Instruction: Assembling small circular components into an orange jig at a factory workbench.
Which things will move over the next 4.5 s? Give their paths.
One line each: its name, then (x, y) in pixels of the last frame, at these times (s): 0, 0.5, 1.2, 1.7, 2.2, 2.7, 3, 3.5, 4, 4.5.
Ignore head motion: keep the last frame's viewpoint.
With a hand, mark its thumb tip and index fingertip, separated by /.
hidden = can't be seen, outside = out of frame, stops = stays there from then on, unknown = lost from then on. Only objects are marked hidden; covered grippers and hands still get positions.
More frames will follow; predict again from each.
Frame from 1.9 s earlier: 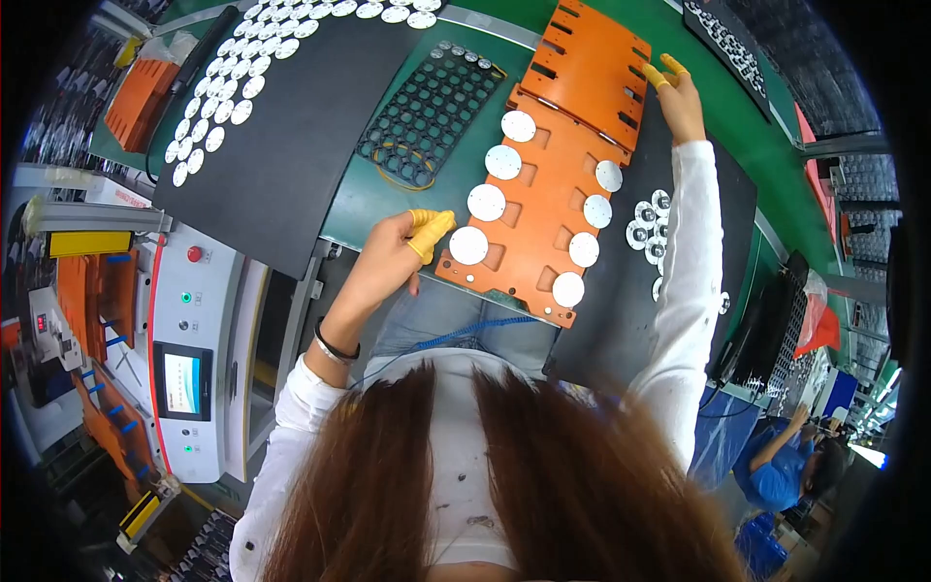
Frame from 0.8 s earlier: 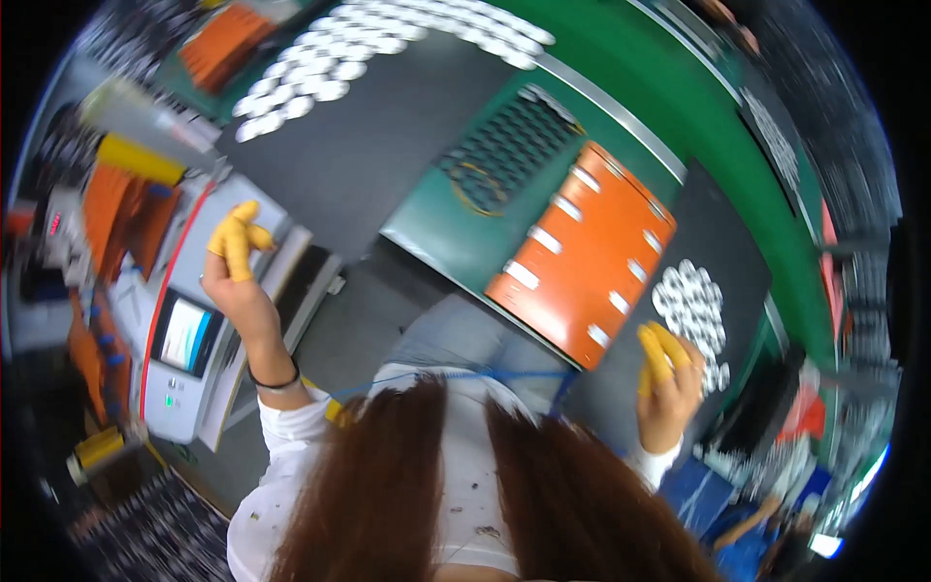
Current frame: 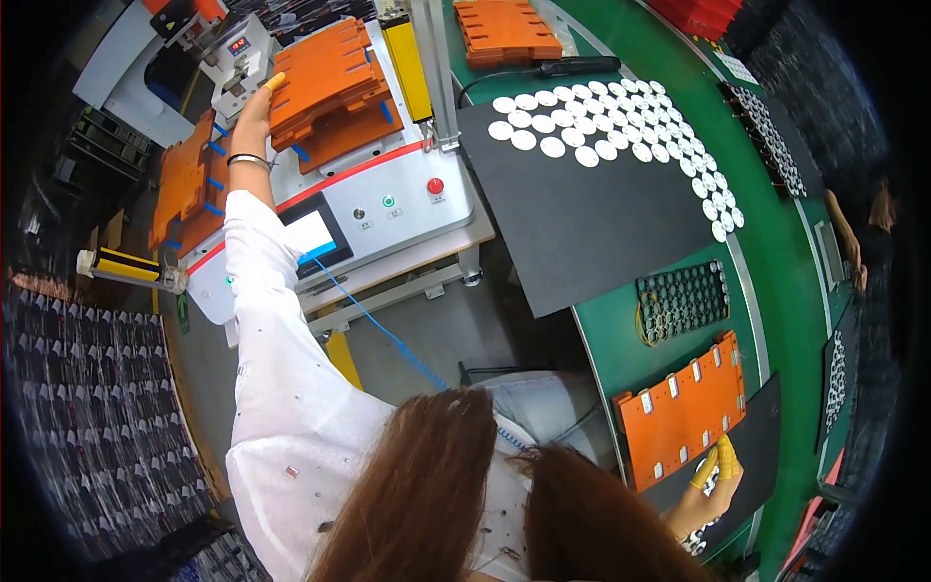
orange hinged jig: (682, 410) (682, 410) (682, 410) (683, 402) (684, 394) (688, 408) (690, 398) (255, 201) (304, 73) (306, 76)
orange hinged jig with green hinge strip: (323, 76) (301, 72) (601, 275) (687, 437) (657, 467) (660, 494) (674, 538) (712, 451) (704, 461) (697, 452)
left hand: (279, 74)/(287, 73) (243, 93)/(250, 68) (471, 273)/(476, 229) (677, 424)/(682, 400) (664, 380)/(660, 354) (674, 396)/(673, 380) (666, 387)/(673, 365) (188, 276)/(200, 232) (240, 79)/(250, 69) (261, 79)/(270, 77)
right hand: (714, 455)/(726, 443) (734, 462)/(749, 450) (681, 438)/(706, 402) (677, 495)/(684, 467) (654, 524)/(656, 513) (650, 551)/(651, 543) (681, 517)/(684, 506) (676, 408)/(676, 388) (688, 419)/(687, 401) (698, 472)/(696, 454)

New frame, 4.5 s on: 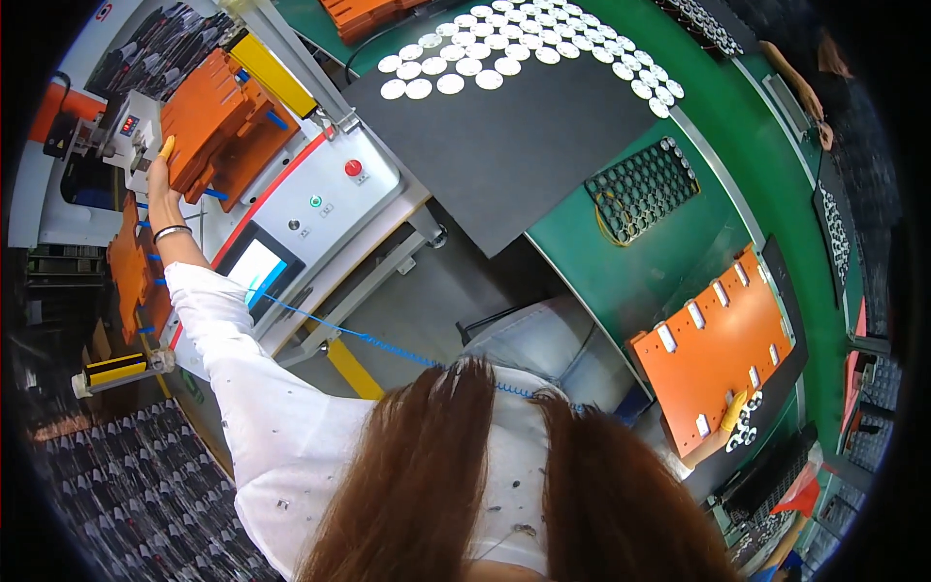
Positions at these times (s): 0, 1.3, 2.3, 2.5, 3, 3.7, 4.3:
orange hinged jig with green hinge strip: (716, 349) (692, 336) (669, 295) (666, 292) (665, 289) (690, 288) (691, 284)
left hand: (171, 137)/(179, 131) (314, 213)/(324, 220) (609, 329)/(622, 283) (601, 327)/(611, 284) (598, 329)/(609, 288) (595, 331)/(602, 296) (621, 267)/(627, 248)
right hand: (721, 372)/(714, 353) (712, 378)/(702, 363) (706, 323)/(693, 324) (700, 314)/(685, 337) (646, 366)/(685, 326) (821, 279)/(836, 269) (810, 258)/(823, 256)

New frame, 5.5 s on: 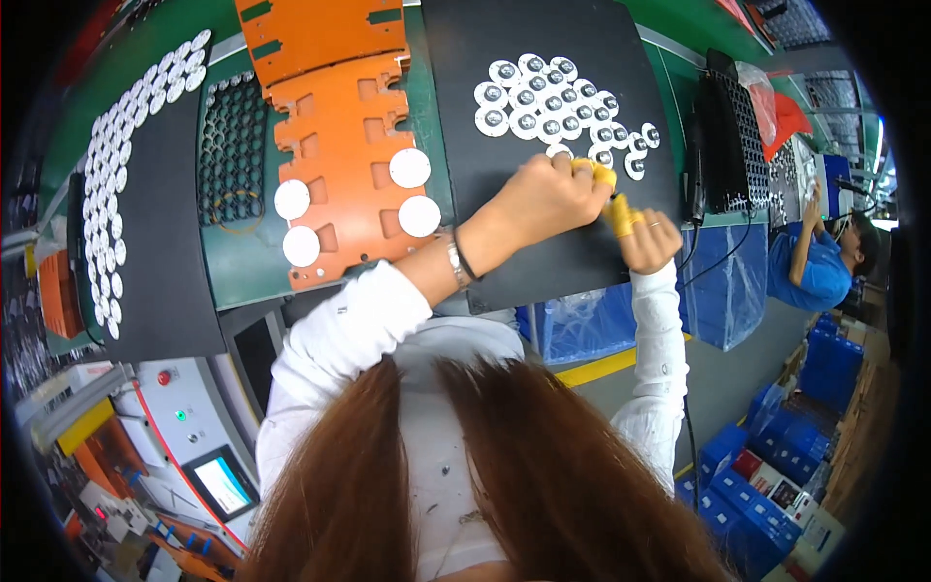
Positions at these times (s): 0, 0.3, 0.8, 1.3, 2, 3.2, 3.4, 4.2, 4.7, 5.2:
white disc with capacitor: (519, 190) (561, 210) (566, 155) hidden hidden hidden hidden hidden hidden hidden
white disc with capacitor: (559, 154) (531, 203) hidden hidden hidden hidden hidden hidden hidden hidden
white disc with capacitor: (574, 196) (604, 221) (618, 162) hidden hidden hidden hidden hidden hidden hidden
white disc with capacitor: (553, 209) (578, 225) (588, 161) hidden hidden hidden hidden hidden hidden hidden
white disc with capacitor: (292, 199) (292, 199) (292, 199) (292, 199) (275, 204) (566, 176) (556, 187) hidden hidden hidden
white disc with capacitor: (301, 246) (301, 246) (301, 246) (301, 246) (285, 251) (487, 188) (519, 181) hidden hidden hidden
white disc with capacitor: (410, 167) (410, 167) (410, 167) (410, 167) (493, 165) (617, 193) (621, 187) hidden hidden hidden
white disc with capacitor: (419, 215) (419, 215) (419, 215) (419, 215) (502, 229) (595, 190) (599, 182) hidden hidden hidden
left hand: (580, 189)/(575, 184) (550, 242)/(548, 235) (557, 192)/(545, 173) (297, 222)/(273, 213) (265, 198)/(260, 206) (547, 203)/(543, 200) (536, 219)/(537, 206) (332, 272)/(317, 231) (277, 242)/(246, 227) (177, 116)/(165, 117)
right hand: (618, 213)/(623, 212) (592, 252)/(593, 240) (593, 183)/(604, 165) (444, 177)/(463, 169) (517, 150)/(533, 153) (596, 208)/(607, 201) (601, 201)/(613, 195) (410, 161)/(403, 121) (250, 75)/(251, 75) (258, 64)/(260, 66)

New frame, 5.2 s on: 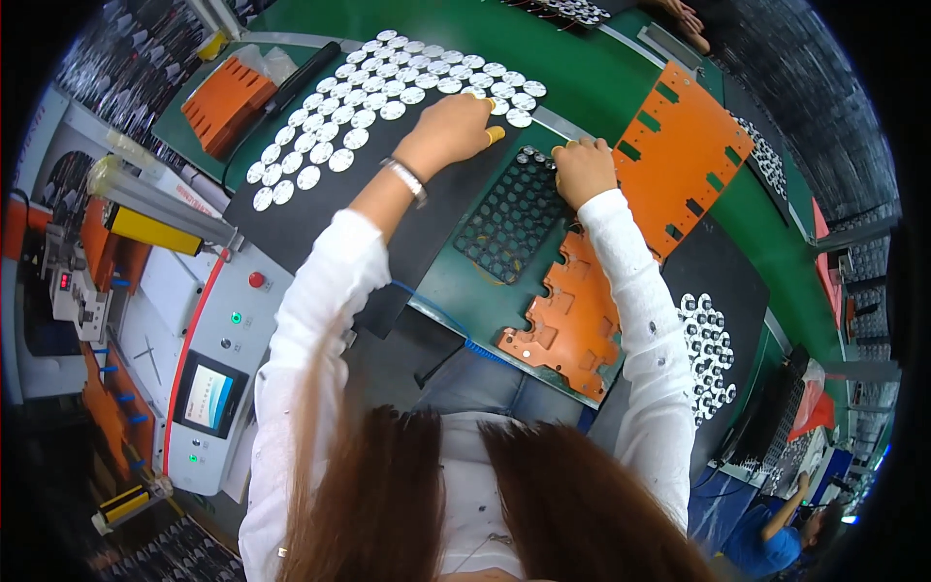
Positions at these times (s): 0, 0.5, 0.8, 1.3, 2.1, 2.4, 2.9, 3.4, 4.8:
white round circuit board: (518, 118) (516, 123) (558, 176) (604, 360) (614, 374) (615, 374) (619, 375) (617, 378) (623, 367)
small black capacitor: hidden hidden (605, 214) (620, 362) (615, 373) (617, 373) (621, 374) (619, 377) (621, 369)
left hand: (498, 136)/(481, 120) (520, 127)/(512, 109) (552, 196)/(563, 151) (587, 403)/(616, 330) (597, 416)/(619, 340) (599, 410)/(621, 341) (604, 408)/(625, 342) (603, 409)/(625, 347) (616, 398)/(631, 342)
right hand: (567, 163)/(565, 164) (570, 169)/(568, 161) (598, 235)/(608, 203) (605, 381)/(631, 345) (606, 388)/(629, 369) (608, 386)/(630, 368) (611, 388)/(634, 368) (614, 391)/(635, 372) (616, 381)/(634, 365)

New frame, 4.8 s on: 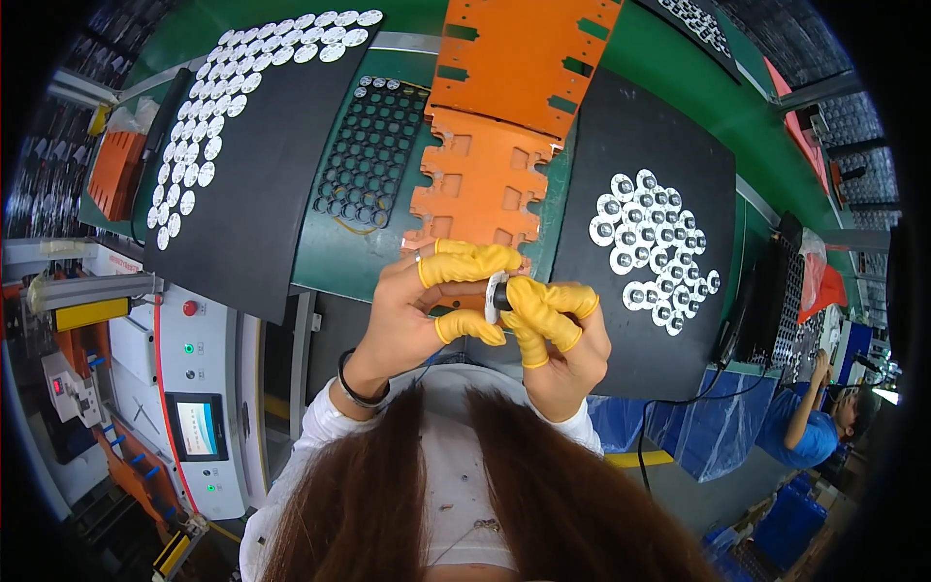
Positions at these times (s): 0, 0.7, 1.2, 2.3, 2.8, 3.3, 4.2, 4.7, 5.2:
white round circuit board: (495, 297) (530, 273) (565, 178) hidden hidden hidden (545, 165) stops
white round circuit board: (332, 52) (332, 52) (332, 52) (332, 52) (332, 52) (340, 51) (419, 275) (443, 293) (450, 286)
small black capacitor: hidden hidden hidden hidden hidden (396, 95) (441, 284) (459, 287) (464, 282)
left hand: (504, 338)/(505, 259) (510, 284)/(520, 246) (411, 267)/(399, 235) (379, 208)/(363, 183) (309, 91)/(292, 77) (344, 55)/(326, 44) (432, 314)/(419, 225) (451, 317)/(450, 246) (455, 313)/(458, 246)
right hand: (508, 312)/(521, 288) (509, 275)/(532, 255) (570, 179)/(590, 174) (404, 94)/(408, 76) (407, 76)/(407, 72) (388, 104)/(388, 86) (443, 300)/(455, 263) (459, 309)/(475, 280) (468, 300)/(477, 272)

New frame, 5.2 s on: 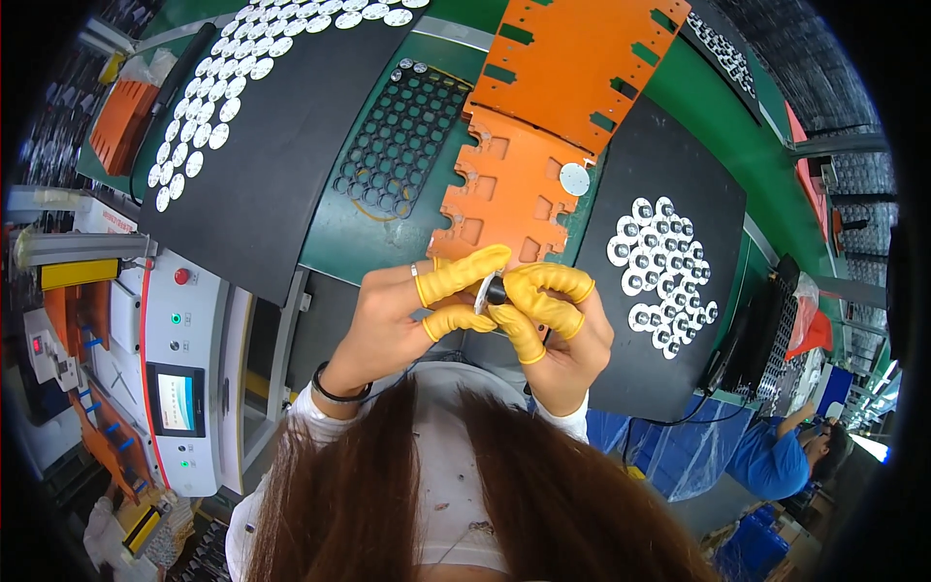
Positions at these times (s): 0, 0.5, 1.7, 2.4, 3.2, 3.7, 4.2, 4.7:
white round circuit board: (484, 292) (494, 289) (510, 296) (511, 304) (514, 284) (534, 273) (552, 263) (543, 279)
small black capacitor: (498, 290) (504, 289) (519, 297) (521, 305) (522, 286) hidden hidden hidden
left hand: (481, 319)/(497, 252) (491, 309)/(503, 251) (508, 319)/(520, 264) (510, 333)/(523, 266) (517, 316)/(524, 252) (503, 276)/(506, 232) (500, 252)/(510, 211) (495, 257)/(502, 237)
right hand: (498, 308)/(514, 282) (505, 306)/(522, 284) (526, 314)/(538, 292) (518, 321)/(541, 298) (530, 305)/(540, 285) (527, 289)/(552, 261) (564, 288)/(582, 265) (556, 307)/(578, 283)

